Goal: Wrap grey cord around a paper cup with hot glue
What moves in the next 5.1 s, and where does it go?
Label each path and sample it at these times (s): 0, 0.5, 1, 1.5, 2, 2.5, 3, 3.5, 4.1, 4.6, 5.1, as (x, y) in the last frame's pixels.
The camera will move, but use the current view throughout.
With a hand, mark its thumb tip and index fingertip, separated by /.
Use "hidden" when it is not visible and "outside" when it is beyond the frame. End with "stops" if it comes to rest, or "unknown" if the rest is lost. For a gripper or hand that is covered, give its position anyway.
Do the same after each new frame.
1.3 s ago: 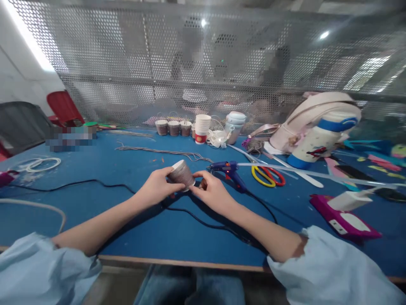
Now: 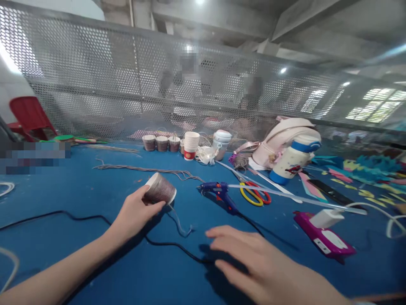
cord-wrapped paper cup: (161, 190) (158, 183) (160, 184) (166, 190) (169, 193) stops
blue hot glue gun: (217, 190) (217, 191) (215, 189) (214, 211) (211, 215) (209, 216) (207, 221) (208, 221) (213, 218) (212, 219) (216, 215)
grey cord end: (179, 225) (175, 211) (174, 205) (178, 209) (178, 212) (179, 211) (179, 211) (179, 211) (181, 213) stops
left hand: (165, 202)/(159, 197) (166, 193)/(159, 187) (167, 195)/(158, 191) (172, 198)/(165, 196) (174, 202)/(169, 199) stops
right hand: (220, 265)/(205, 256) (214, 201)/(216, 198) (213, 196)/(209, 192) (208, 218)/(208, 219) (205, 222)/(208, 226) (204, 223)/(206, 226) (204, 231)/(205, 231) (205, 231)/(206, 231) (207, 226)/(209, 229) (206, 226)/(213, 233) (208, 221)/(215, 228)

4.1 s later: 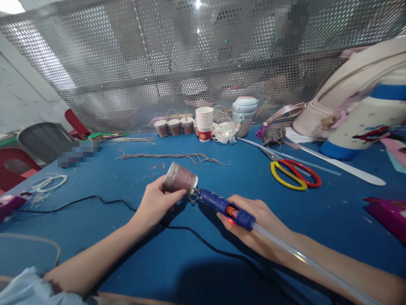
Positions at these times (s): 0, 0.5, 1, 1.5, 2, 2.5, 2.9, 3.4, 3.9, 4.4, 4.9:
blue hot glue gun: (226, 208) (224, 210) (228, 205) (231, 204) (231, 205) (233, 204) (236, 200) (240, 199) (243, 199) (244, 200) (242, 209)
grey cord end: (193, 199) (192, 201) (192, 201) (193, 202) (193, 203) (194, 203) (196, 203) (198, 204) (197, 206) stops
right hand: (221, 215)/(226, 218) (221, 215)/(229, 223) (223, 209)/(232, 218) (223, 210)/(238, 221) (222, 211)/(237, 222) (224, 209)/(238, 220) (225, 205)/(239, 216) (227, 205)/(241, 217) (230, 206)/(245, 218) (232, 207)/(240, 216) (230, 215)/(246, 226)

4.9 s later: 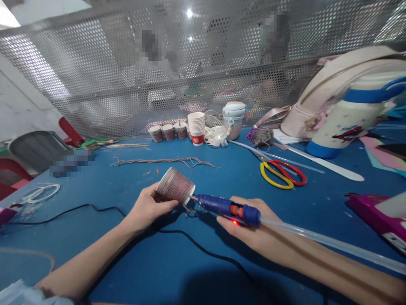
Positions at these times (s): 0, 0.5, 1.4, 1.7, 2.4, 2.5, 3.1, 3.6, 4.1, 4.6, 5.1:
cord-wrapped paper cup: (176, 186) (177, 186) (167, 183) (168, 183) (167, 186) (167, 187) (170, 192) (173, 194) stops
blue hot glue gun: (228, 209) (219, 217) (236, 174) stops
grey cord end: (188, 210) (188, 210) (186, 204) (186, 203) (180, 200) (180, 201) (183, 200) (185, 201) (186, 200) (189, 197) (191, 196)
left hand: (180, 201)/(177, 192) (181, 199)/(176, 193) (174, 193)/(168, 192) (174, 192)/(171, 190) (173, 196)/(171, 193) (173, 197)/(171, 194) (177, 202)/(176, 200) (179, 204)/(176, 202) (179, 205)/(175, 202) (178, 206)/(178, 202) (178, 208)/(179, 202)
right hand: (219, 216)/(234, 226) (214, 224)/(226, 231) (235, 181)/(237, 177) (246, 204)/(252, 210) (185, 201)/(183, 206) (185, 200)/(182, 206) (187, 197)/(184, 203) (189, 199)/(186, 205) (192, 197)/(188, 202) (193, 196)/(190, 200) (194, 194)/(192, 199)

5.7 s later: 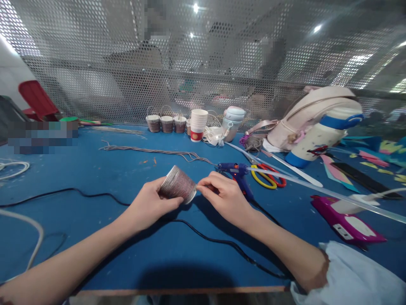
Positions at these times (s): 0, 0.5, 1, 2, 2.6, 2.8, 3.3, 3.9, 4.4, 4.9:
cord-wrapped paper cup: (178, 185) (179, 185) (179, 185) (178, 187) (182, 184) (181, 185) (178, 182) (179, 185) (181, 186) (175, 174)
grey cord end: (197, 187) (198, 187) (198, 187) (198, 187) (198, 194) (196, 197) (194, 196) (193, 197) (196, 198) (187, 199)
left hand: (183, 199)/(184, 191) (184, 200)/(184, 190) (182, 200)/(183, 191) (180, 192)/(175, 194) (182, 193)/(180, 180) (180, 197)/(178, 184) (183, 193)/(175, 187) (186, 197)/(174, 192) (186, 199)/(176, 194) (180, 187)/(171, 180)
right hand: (199, 187)/(198, 192) (200, 184)/(199, 190) (199, 185)/(199, 190) (199, 183)/(198, 189) (199, 191)/(194, 184) (198, 192)/(193, 186) (200, 195)/(195, 191) (197, 194)/(193, 199) (200, 194)/(199, 202) (196, 213)/(188, 206)

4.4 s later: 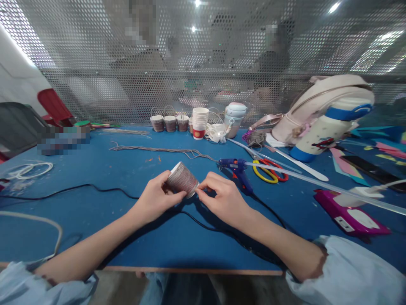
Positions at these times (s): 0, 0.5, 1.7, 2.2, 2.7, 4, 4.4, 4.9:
cord-wrapped paper cup: (183, 180) (177, 170) (178, 167) (178, 170) stops
blue hot glue gun: (235, 167) (235, 167) (244, 164) (222, 184) (220, 188) (222, 191) (225, 190) (229, 188)
grey cord end: (196, 191) (189, 193) (192, 183) (194, 185) (194, 186) (194, 188) stops
left hand: (187, 193)/(178, 188) (181, 182)/(174, 175) (182, 177)/(176, 171) (183, 180)/(175, 176) (183, 181)/(174, 178) (184, 182)/(174, 178) (184, 183)/(176, 178) (183, 184)/(179, 176)
right hand: (200, 187)/(199, 195) (196, 205)/(190, 199) (237, 175)/(234, 183) (214, 189)/(225, 197) (213, 194)/(222, 201) (215, 196)/(224, 203) (217, 194)/(229, 203) (219, 192)/(232, 202)

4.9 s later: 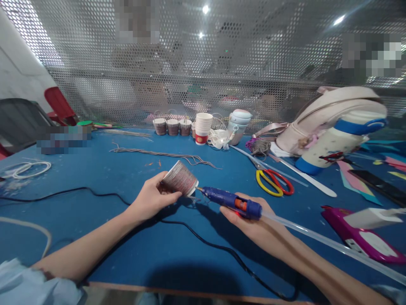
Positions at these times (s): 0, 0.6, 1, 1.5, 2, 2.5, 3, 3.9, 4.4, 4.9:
blue hot glue gun: (231, 201) (233, 200) (235, 201) (235, 203) (234, 206) (240, 189) (233, 180) (231, 183) stops
grey cord end: (193, 202) (194, 204) (194, 204) (194, 204) (193, 204) (189, 193) (187, 193) (189, 196) (192, 198) (196, 193)
left hand: (183, 193)/(178, 184) (183, 193)/(180, 182) (182, 193)/(180, 182) (182, 195)/(181, 182) (182, 195)/(180, 183) (180, 187)/(173, 183) (178, 187)/(171, 183) (182, 192)/(174, 186) (183, 195)/(177, 189) (184, 198)/(176, 193)
right hand: (221, 205)/(234, 218) (223, 205)/(236, 216) (224, 205)/(238, 217) (225, 207)/(241, 219) (223, 210)/(236, 223) (230, 194)/(231, 211) (233, 187)/(233, 186) (189, 198)/(193, 193) (194, 197)/(193, 201) (198, 192)/(195, 198)

